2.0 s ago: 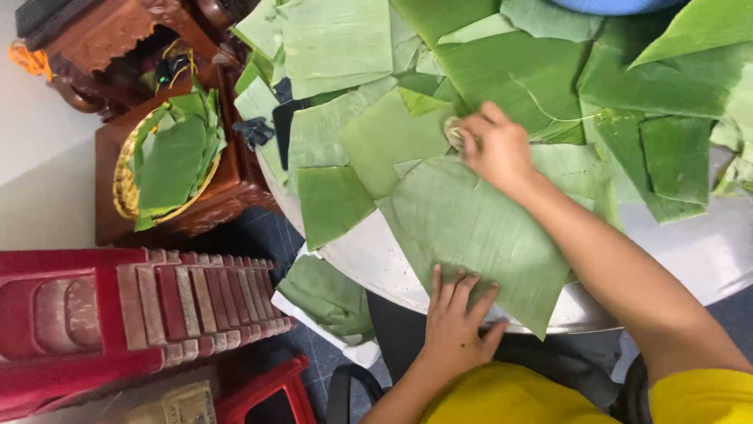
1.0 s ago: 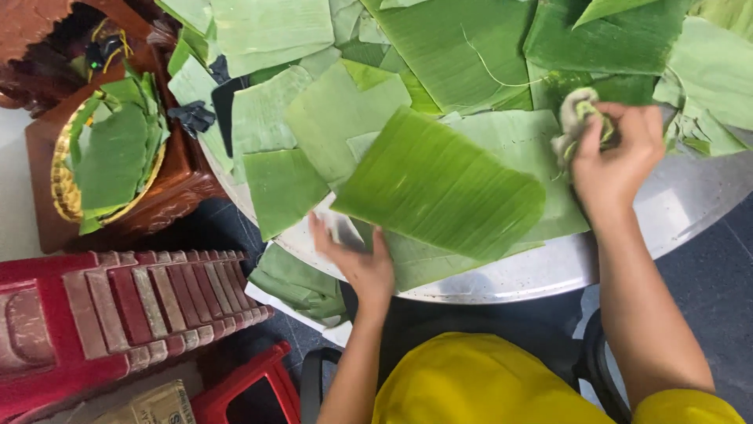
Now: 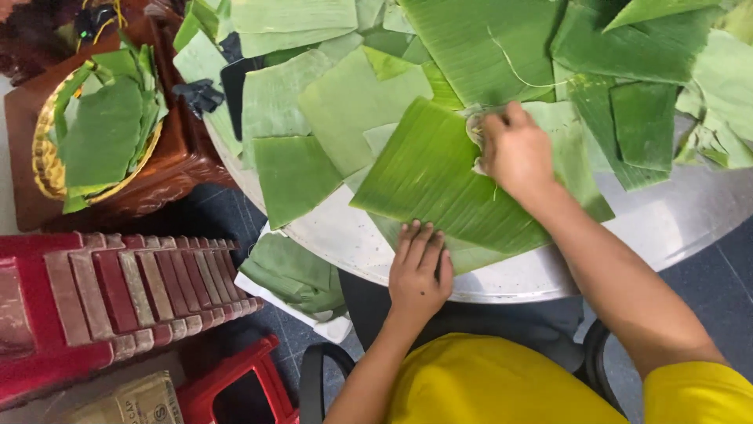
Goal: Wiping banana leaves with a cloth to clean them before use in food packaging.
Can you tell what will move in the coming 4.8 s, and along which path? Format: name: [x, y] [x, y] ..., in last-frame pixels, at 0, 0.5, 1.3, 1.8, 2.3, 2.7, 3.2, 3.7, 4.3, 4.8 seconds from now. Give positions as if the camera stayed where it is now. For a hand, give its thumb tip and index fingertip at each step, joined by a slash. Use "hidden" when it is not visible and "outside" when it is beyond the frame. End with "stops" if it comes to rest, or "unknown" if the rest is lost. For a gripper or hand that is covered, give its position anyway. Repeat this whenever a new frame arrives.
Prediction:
grey cloth with green trim: [479, 135] [429, 103] [560, 127] [541, 135] [544, 142] [506, 144] [401, 173] [429, 206] [512, 218] [567, 217]
tapered banana leaf piece: [441, 183] [441, 183] [467, 177] [218, 292] [289, 281] [292, 275] stops
left hand: [447, 250]/[443, 237] [443, 254]/[441, 239] [496, 239]/[504, 223] [169, 327]/[176, 322] [241, 306]/[221, 317] [415, 282]/[420, 260] [438, 277]/[432, 254] [435, 270]/[433, 256] [422, 268]/[431, 255] [428, 265]/[438, 251]
right hand: [479, 151]/[483, 146] [432, 112]/[427, 115] [582, 100]/[577, 99] [559, 112]/[552, 107] [565, 113]/[565, 113] [516, 165]/[508, 139] [404, 176]/[405, 178] [444, 217]/[446, 210] [512, 233]/[511, 233] [575, 231]/[564, 219]

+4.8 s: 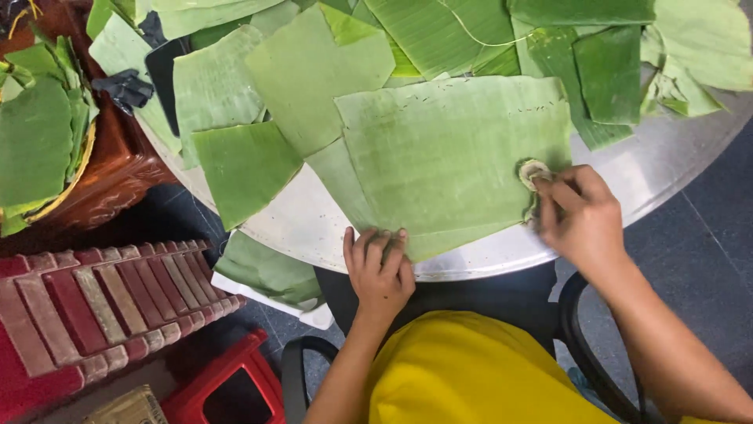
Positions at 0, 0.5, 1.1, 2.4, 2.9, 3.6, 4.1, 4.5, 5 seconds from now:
grey cloth with green trim: [533, 183] [432, 224] [453, 117] [365, 103] [325, 147] [480, 124] [483, 248] [569, 168] [585, 164]
wide banana leaf piece with specks: [456, 153] [394, 161] [390, 169] [409, 217] [415, 223] [413, 207] [415, 212] [432, 203] [409, 164]
left hand: [395, 249]/[404, 233] [441, 271]/[445, 257] [435, 267]/[441, 256] [384, 251]/[389, 237] [381, 251]/[386, 237] [381, 253]/[384, 241] [412, 272]/[407, 247] [381, 273]/[378, 254] [342, 212]/[299, 209]
right hand: [542, 196]/[530, 185] [455, 224]/[455, 225] [452, 133]/[461, 133] [373, 124]/[381, 128] [341, 155]/[347, 158] [481, 167]/[486, 166] [513, 260]/[503, 261] [585, 172]/[577, 160] [593, 166]/[587, 154]

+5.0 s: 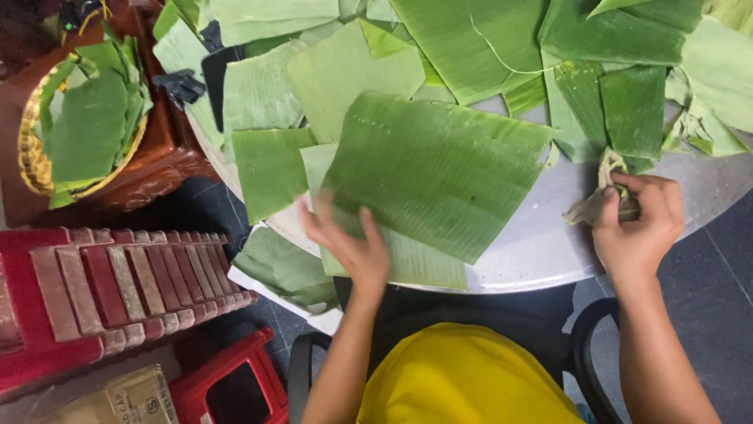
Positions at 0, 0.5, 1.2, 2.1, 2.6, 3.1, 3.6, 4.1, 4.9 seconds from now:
grey cloth with green trim: [605, 191] [479, 171] [432, 236] [398, 225] [411, 125] [332, 211] [328, 203] [366, 233] [493, 127]
wide banana leaf piece with specks: [433, 174] [425, 175] [425, 175] [425, 175] [425, 175] [425, 175] [425, 175] [425, 175] [425, 187]
left hand: [365, 214]/[326, 207] [446, 265]/[453, 250] [439, 262]/[446, 252] [425, 260]/[419, 244] [408, 251]/[411, 245] [404, 247]/[406, 243] [337, 239]/[328, 227] [343, 243]/[335, 218] [439, 264]/[432, 240]
right hand: [612, 193]/[607, 181] [480, 201]/[478, 199] [461, 242]/[456, 235] [420, 232]/[419, 231] [420, 160]/[428, 165] [356, 205]/[341, 201] [347, 209]/[335, 209] [389, 233]/[383, 243] [507, 157]/[505, 156]

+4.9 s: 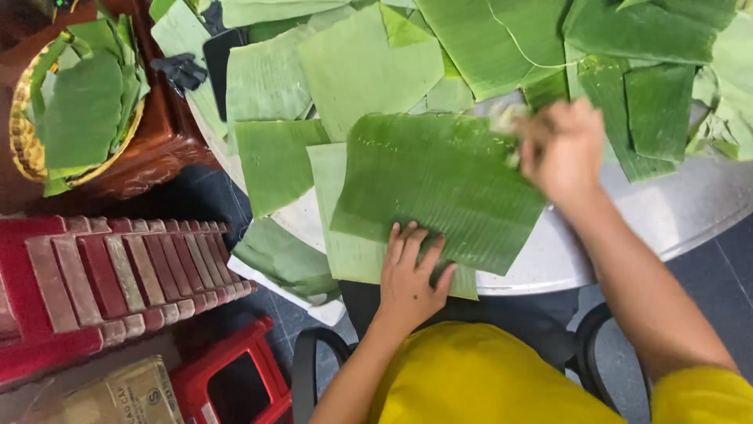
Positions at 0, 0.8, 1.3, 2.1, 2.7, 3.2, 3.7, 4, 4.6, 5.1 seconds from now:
grey cloth with green trim: [508, 125] [564, 204] [450, 206] [498, 113] [484, 132] [461, 114] [395, 167] [446, 98] [476, 222] [478, 228]
wide banana leaf piece with specks: [441, 188] [399, 185] [230, 260] [272, 258] stops
square banana leaf piece: [353, 241] [353, 241] [420, 199] [422, 175] [423, 182] [454, 204] [466, 193] stops
left hand: [451, 266]/[445, 242] [329, 224]/[337, 197] [238, 289]/[222, 294] [443, 292]/[450, 279] [422, 279]/[423, 263] [442, 288]/[449, 274] [442, 285]/[451, 272] [445, 289]/[454, 274] [472, 240]/[449, 207] [425, 212]/[423, 231]
right hand: [521, 156]/[519, 155] [562, 192]/[563, 177] [468, 226]/[456, 211] [498, 145]/[507, 154] [500, 155]/[496, 148] [461, 139]/[452, 133] [410, 165]/[404, 164] [459, 107]/[450, 99] [483, 177]/[458, 176] [516, 168]/[504, 183]

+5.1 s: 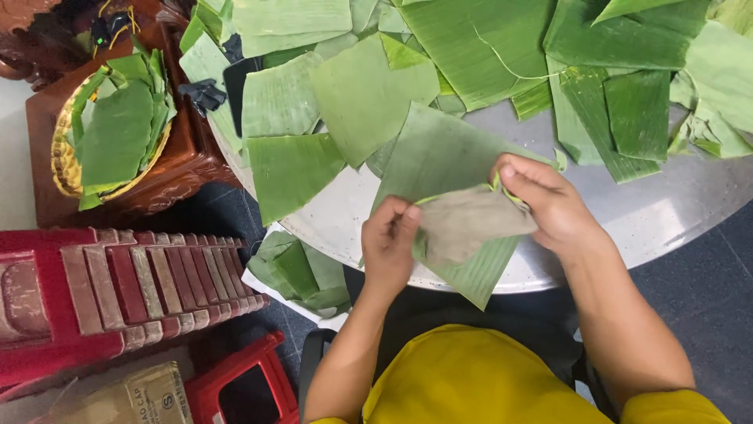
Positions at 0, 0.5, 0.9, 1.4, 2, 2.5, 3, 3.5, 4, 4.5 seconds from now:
grey cloth with green trim: [468, 221] [460, 225] [463, 219] [474, 233] [714, 175] [445, 199] [394, 117] [391, 198] [427, 217] [463, 221]
square banana leaf piece: [453, 177] [453, 177] [453, 177] [453, 177] [467, 121] [463, 139] [461, 158] [454, 168] [458, 179] [458, 179]
left hand: [417, 206]/[417, 225] [392, 179]/[371, 159] [423, 245]/[415, 247] [492, 276]/[481, 225] [363, 215]/[361, 191] [452, 273]/[452, 255] [436, 258]/[436, 254] [402, 246]/[403, 245] [408, 238]/[400, 222] [405, 240]/[400, 222]
right hand: [503, 166]/[492, 180] [506, 209]/[487, 170] [515, 215]/[507, 203] [478, 253]/[478, 220] outside/[751, 147] [456, 239]/[443, 223] [400, 139]/[393, 135] [381, 226]/[376, 222] [414, 240]/[406, 228] [461, 247]/[458, 234]

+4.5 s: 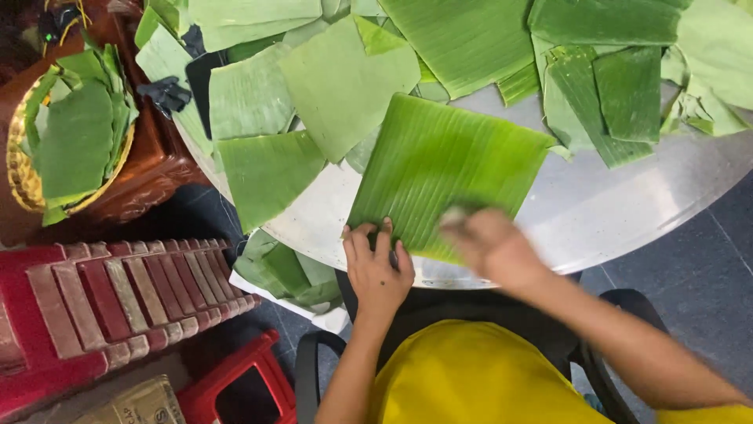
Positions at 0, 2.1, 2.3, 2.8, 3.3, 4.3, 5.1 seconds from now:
grey cloth with green trim: [455, 219] [561, 167] [561, 167] [561, 167] [561, 167] hidden hidden
square banana leaf piece: [447, 177] [260, 299] [271, 304] [273, 312] [278, 329] stops
pale rectangular banana leaf piece: hidden outside outside outside [484, 93] [555, 182] [555, 182]
banana leaf piece with curled edge: hidden hidden hidden hidden hidden [539, 23] [608, 150]
pale rounded banana leaf piece: hidden hidden hidden hidden hidden [456, 147] [362, 137]
left hand: [396, 241]/[390, 223] [260, 280]/[229, 285] [255, 273]/[223, 273] [266, 258]/[238, 245] [312, 245]/[290, 225] [398, 198]/[366, 162] [407, 150]/[336, 81]
right hand: [454, 244]/[450, 231] outside outside outside [585, 73]/[585, 21] [575, 75]/[621, 32] [715, 97]/[684, 58]

